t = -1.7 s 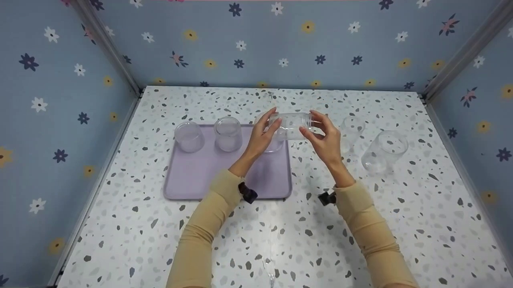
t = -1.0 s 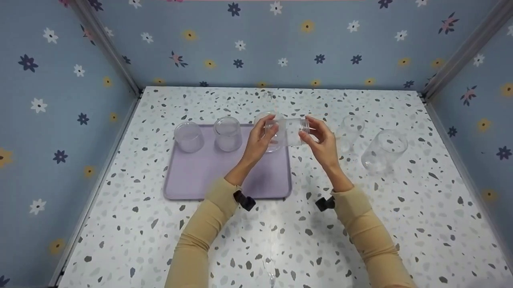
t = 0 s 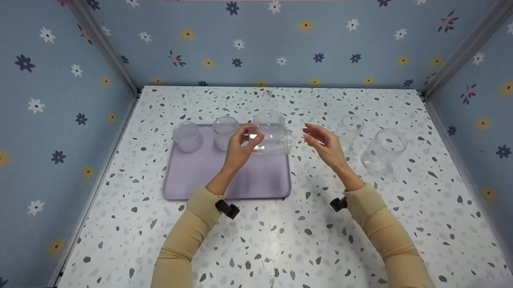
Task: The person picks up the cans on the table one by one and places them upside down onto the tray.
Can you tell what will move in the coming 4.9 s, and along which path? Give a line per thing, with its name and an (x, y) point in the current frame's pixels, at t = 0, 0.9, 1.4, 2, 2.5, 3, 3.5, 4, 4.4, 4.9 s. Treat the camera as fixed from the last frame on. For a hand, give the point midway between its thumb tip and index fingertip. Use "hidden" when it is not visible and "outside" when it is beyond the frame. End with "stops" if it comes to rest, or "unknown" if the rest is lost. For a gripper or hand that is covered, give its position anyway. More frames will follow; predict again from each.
small clear plastic jar: (270, 142) (247, 156) (237, 161) (226, 161) (215, 162) (204, 163) (194, 166) (186, 169) (182, 170) (180, 171)
left hand: (255, 128) (239, 142) (228, 146) (219, 145) (210, 147) (200, 149) (191, 151) (183, 153) stops
right hand: (299, 127) (315, 120) (323, 114) (333, 116) (335, 118) stops

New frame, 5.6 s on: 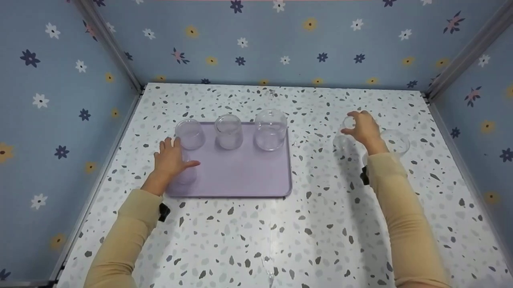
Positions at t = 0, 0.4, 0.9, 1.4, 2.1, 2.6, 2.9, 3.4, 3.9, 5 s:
tall slim clear plastic jar: (347, 133) (343, 132) (335, 133) (328, 134) (313, 138) (301, 146) (295, 152) (288, 159) (285, 162) (265, 165)
left hand: (183, 146) (187, 142) (200, 137) (215, 136) (234, 135) (242, 136) (250, 139) (261, 145) (263, 149) (252, 153)
right hand: (340, 119) (338, 118) (334, 120) (331, 124) (325, 130) (315, 138) (309, 142) (304, 147) (301, 151) (295, 158)

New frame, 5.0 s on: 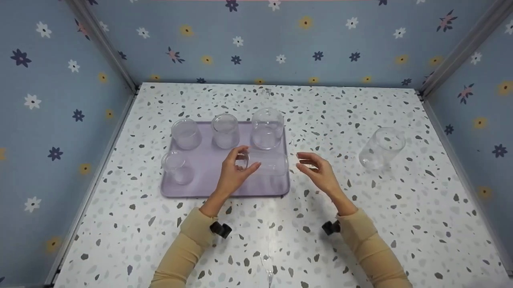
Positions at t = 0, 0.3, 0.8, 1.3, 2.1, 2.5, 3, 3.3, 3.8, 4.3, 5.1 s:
tall slim clear plastic jar: (262, 164) (256, 167) (243, 168) (232, 167) (223, 166) stops
large wide clear plastic jar: (382, 149) (382, 149) (382, 149) (382, 149) (382, 149) (382, 149) (382, 149) (382, 149) (381, 148) (375, 147) (354, 139)
left hand: (249, 152) (244, 152) (236, 152) (227, 152) (222, 153) (222, 154) (224, 155) (224, 155) (225, 154) (225, 149) (229, 140)
right hand: (292, 156) (299, 155) (310, 152) (331, 140) (359, 131) (367, 131) (370, 131) (370, 131) (371, 132) (369, 131) (357, 126)

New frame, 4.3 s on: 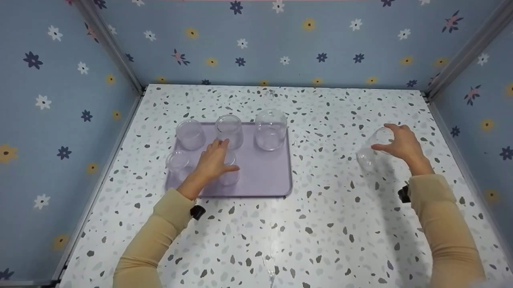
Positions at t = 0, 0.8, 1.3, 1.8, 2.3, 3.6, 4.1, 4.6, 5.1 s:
large wide clear plastic jar: (378, 148) (357, 140) (343, 136) (329, 136) (318, 143) (296, 156) (294, 156) (284, 158) (275, 161)
left hand: (228, 150) (233, 141) (239, 134) (248, 130) (260, 133) (275, 145) (273, 147) (271, 148) (271, 151)
right hand: (372, 132) (361, 127) (351, 126) (344, 128) (337, 134) (317, 143) (315, 143) (309, 151) (306, 158)

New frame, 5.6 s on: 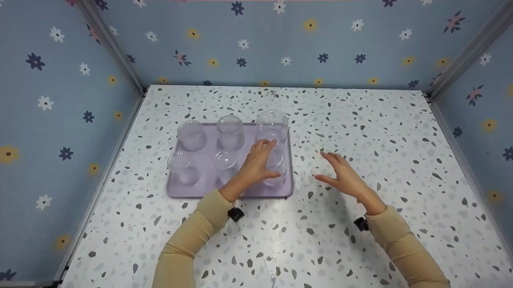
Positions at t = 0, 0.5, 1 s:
right hand: (312, 160) (323, 152) (330, 149)

